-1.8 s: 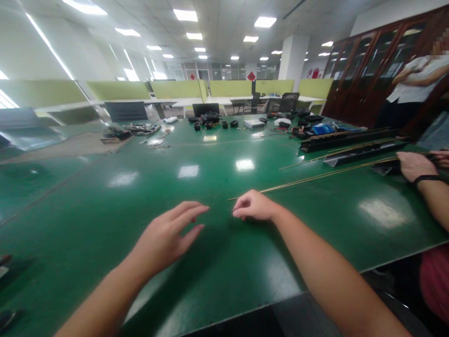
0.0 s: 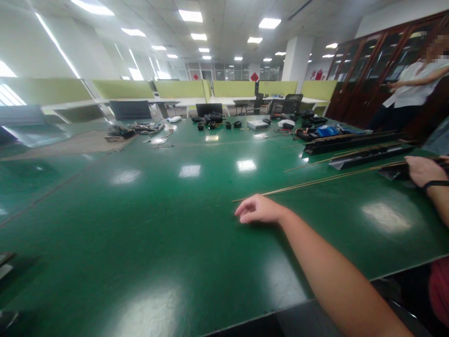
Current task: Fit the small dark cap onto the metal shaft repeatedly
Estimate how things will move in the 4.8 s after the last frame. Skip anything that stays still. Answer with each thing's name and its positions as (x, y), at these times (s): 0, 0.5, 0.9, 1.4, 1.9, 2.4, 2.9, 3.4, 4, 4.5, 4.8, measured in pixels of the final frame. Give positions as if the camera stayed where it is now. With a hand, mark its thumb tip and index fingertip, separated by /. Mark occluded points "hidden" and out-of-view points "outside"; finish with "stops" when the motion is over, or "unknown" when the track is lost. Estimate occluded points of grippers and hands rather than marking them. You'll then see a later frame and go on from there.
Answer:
metal shaft with round silver collar: (8, 320) (140, 263) (194, 239) (235, 221) (235, 219) (235, 210) (223, 211) (226, 211) stops
right hand: (242, 224)/(236, 216) (242, 224)/(236, 217) (242, 225)/(236, 216) (251, 223)/(246, 223) (251, 223)/(244, 219) (247, 225)/(241, 222) (240, 219)/(233, 207) (239, 219)/(232, 207) (239, 218)/(234, 210) (238, 218)/(235, 215) (238, 219)/(237, 214)

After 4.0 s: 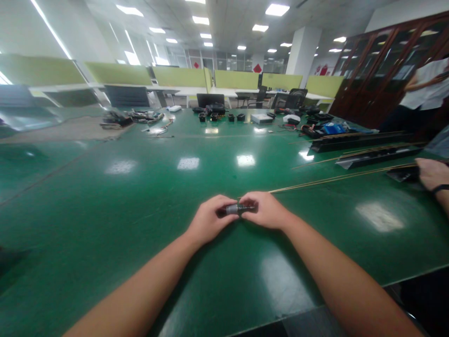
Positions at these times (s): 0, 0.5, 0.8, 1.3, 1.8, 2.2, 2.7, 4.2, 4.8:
metal shaft with round silver collar: (232, 209) (234, 210) (233, 208) (233, 209) (233, 208) (232, 207) (231, 206) (224, 200) (168, 201)
small dark cap: (243, 209) (243, 210) (242, 209) (243, 209) (243, 208) (245, 207) (249, 206) (255, 205) hidden
left hand: (237, 216)/(238, 205) (238, 216)/(240, 207) (238, 215)/(239, 206) (237, 214)/(238, 205) (237, 214)/(237, 204) (236, 213)/(237, 202) (235, 212)/(236, 201) (231, 205)/(226, 196) (167, 202)/(172, 197)
right hand: (245, 215)/(240, 207) (244, 216)/(241, 212) (244, 216)/(242, 211) (245, 213)/(244, 211) (246, 214)/(245, 210) (247, 212)/(247, 209) (249, 212)/(249, 209) (255, 210)/(255, 207) (254, 209)/(254, 206)

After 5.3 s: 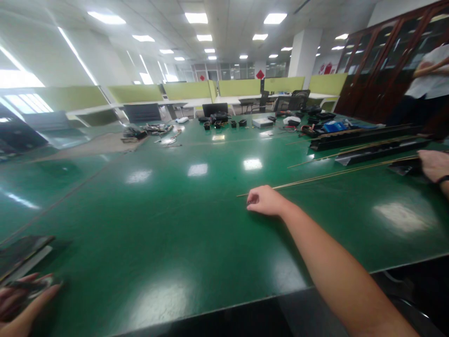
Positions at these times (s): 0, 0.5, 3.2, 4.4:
metal shaft with round silver collar: (133, 226) (37, 287) hidden (223, 206)
right hand: (249, 209)/(248, 205) (237, 216)/(237, 213) (239, 224)/(238, 217) (244, 218)/(236, 214)

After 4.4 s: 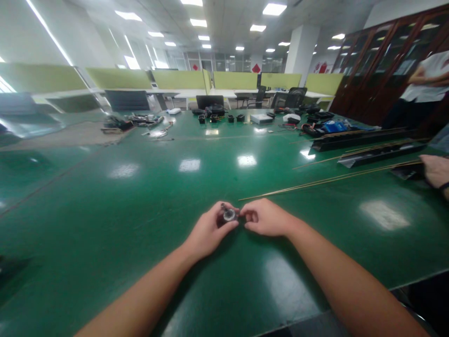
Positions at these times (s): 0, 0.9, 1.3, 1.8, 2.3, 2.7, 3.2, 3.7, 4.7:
right hand: (249, 225)/(240, 221) (244, 228)/(238, 213) (245, 221)/(237, 203) (245, 221)/(239, 212) (244, 221)/(239, 216) (244, 220)/(240, 218) (244, 221)/(241, 219) stops

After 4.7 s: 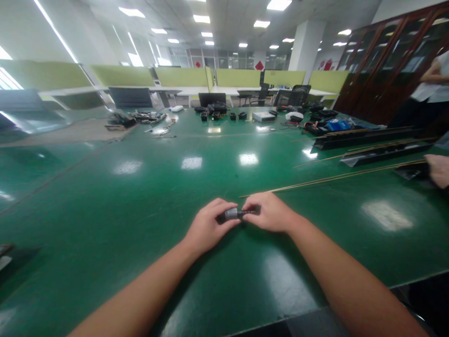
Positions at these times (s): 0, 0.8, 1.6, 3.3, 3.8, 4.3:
metal shaft with round silver collar: (232, 213) (230, 212) (229, 210) (188, 200) (127, 232) outside
left hand: (239, 220)/(238, 208) (237, 218)/(238, 207) (236, 216)/(236, 205) (200, 198)/(194, 194) unknown
right hand: (246, 217)/(244, 215) (246, 216)/(246, 215) (250, 213)/(249, 212) (252, 209)/(252, 205) (249, 213)/(248, 210) (244, 217)/(244, 214)

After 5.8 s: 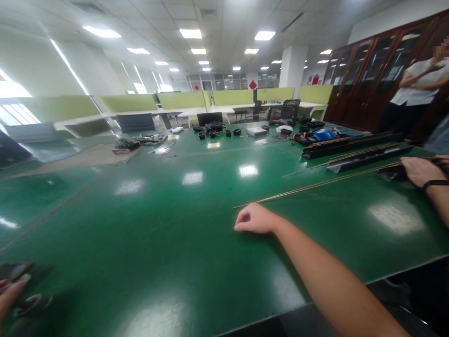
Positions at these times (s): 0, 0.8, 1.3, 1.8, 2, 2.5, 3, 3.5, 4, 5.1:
metal shaft with round silver collar: (29, 305) (181, 249) (230, 231) (233, 234) (232, 231) (232, 225) (228, 224) (229, 221) (224, 220) (226, 220)
right hand: (236, 230)/(236, 229) (237, 231)/(235, 229) (239, 202)/(243, 217) (236, 215)/(243, 223) (236, 216)/(243, 224) (238, 225)/(238, 225) (238, 227)/(238, 226) (238, 227)/(238, 226) (239, 227)/(241, 227) (238, 227)/(234, 222)

